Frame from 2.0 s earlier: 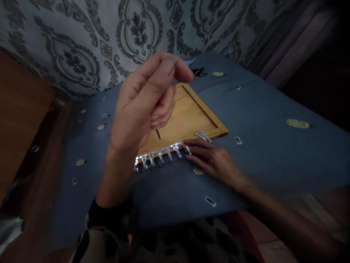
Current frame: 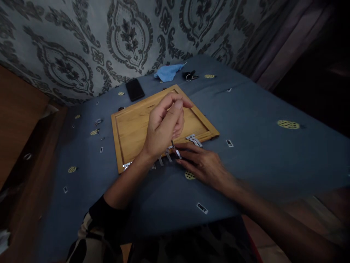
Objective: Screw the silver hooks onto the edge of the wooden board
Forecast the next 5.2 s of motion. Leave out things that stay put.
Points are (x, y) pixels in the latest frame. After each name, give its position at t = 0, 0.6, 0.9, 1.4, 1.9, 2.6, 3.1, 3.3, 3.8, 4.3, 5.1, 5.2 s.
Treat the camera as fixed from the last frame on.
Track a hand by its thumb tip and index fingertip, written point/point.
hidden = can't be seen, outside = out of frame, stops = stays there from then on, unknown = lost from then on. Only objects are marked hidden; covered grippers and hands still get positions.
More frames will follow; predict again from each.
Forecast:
yellow and black screwdriver: (172, 141) (175, 146) (174, 145) (173, 143) (172, 143) (164, 136) (170, 141) (172, 143) (171, 140) (173, 143) (169, 139) (170, 139)
left hand: (189, 93)/(188, 109) (197, 82)/(199, 109) (183, 86)/(189, 109) (190, 86)/(196, 112) (183, 82)/(194, 111) (155, 65)/(180, 103) (168, 81)/(188, 108) (174, 80)/(188, 110) (187, 92)/(190, 105) (186, 79)/(192, 105) (182, 78)/(190, 106) (181, 80)/(189, 106)

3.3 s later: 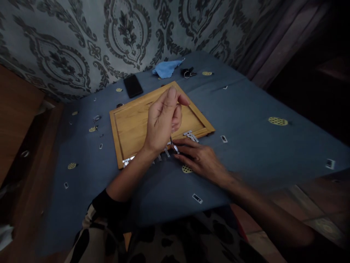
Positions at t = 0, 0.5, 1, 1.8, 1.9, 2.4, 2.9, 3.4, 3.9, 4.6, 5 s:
yellow and black screwdriver: (171, 139) (171, 135) (172, 138) (169, 135) (169, 135) (171, 136) (173, 137) (166, 127) (173, 141) (172, 139) (172, 138)
left hand: (174, 79)/(186, 107) (186, 90)/(189, 102) (186, 77)/(190, 102) (182, 77)/(189, 104) (181, 79)/(188, 103) (183, 86)/(188, 104) (192, 80)/(197, 114) (151, 67)/(171, 99) (184, 84)/(189, 111) (186, 89)/(192, 104) (194, 88)/(195, 111)

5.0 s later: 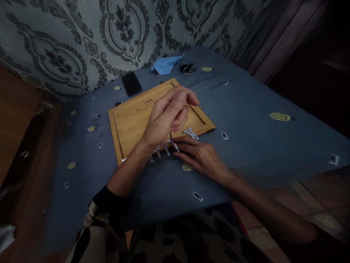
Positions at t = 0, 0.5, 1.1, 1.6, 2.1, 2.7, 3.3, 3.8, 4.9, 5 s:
left hand: (192, 83)/(194, 108) (185, 75)/(192, 100) (175, 75)/(184, 98) (181, 72)/(190, 103) (185, 77)/(190, 106) (191, 79)/(194, 109) (171, 70)/(183, 100) (178, 77)/(185, 104) (203, 73)/(200, 109) (202, 73)/(199, 109)

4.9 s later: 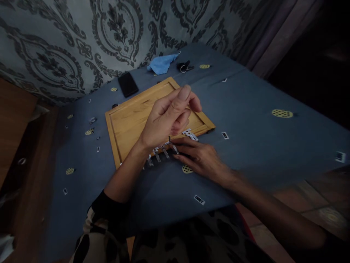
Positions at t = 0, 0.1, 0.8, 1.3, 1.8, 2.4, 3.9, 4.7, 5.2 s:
yellow and black screwdriver: (170, 138) (170, 138) (168, 136) (168, 137) (170, 142) (168, 139) (170, 142) (166, 136) (164, 131)
left hand: (198, 74)/(198, 112) (197, 74)/(197, 112) (177, 71)/(186, 107) (181, 76)/(185, 110) (188, 84)/(193, 113) (195, 87)/(192, 119) (197, 95)/(197, 118) (191, 84)/(196, 113) (167, 62)/(178, 99)

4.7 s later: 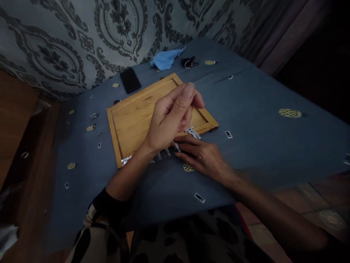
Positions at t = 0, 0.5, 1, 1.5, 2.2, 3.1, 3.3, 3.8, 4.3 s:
yellow and black screwdriver: (169, 132) (167, 127) (160, 119) (148, 128) stops
left hand: (198, 78)/(201, 110) (173, 52)/(183, 94) (148, 79)/(156, 95) (141, 116)/(143, 119) (182, 156)/(175, 134) (177, 152)/(172, 130) (177, 152)/(173, 131) (180, 152)/(173, 131) (180, 153)/(174, 133)
right hand: (176, 152)/(170, 148) (176, 152)/(170, 148) (177, 153)/(169, 148) (176, 152)/(170, 148) (179, 152)/(170, 149) (184, 154)/(175, 147) (183, 153)/(175, 147) (184, 156)/(171, 147) (183, 156)/(173, 151)

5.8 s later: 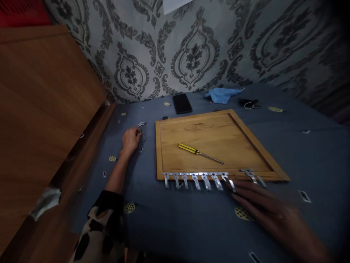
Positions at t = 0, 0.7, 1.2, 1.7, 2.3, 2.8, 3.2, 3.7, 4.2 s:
small metal screw: hidden hidden hidden (219, 172) (230, 176) hidden hidden hidden (229, 176)
left hand: (140, 133)/(140, 133) (138, 136)/(141, 132) (158, 137)/(157, 133) (224, 166)/(223, 164) (226, 175)/(230, 179) (227, 176)/(231, 179) (229, 177)/(231, 182) (226, 178)/(234, 183) (224, 174)/(229, 177)

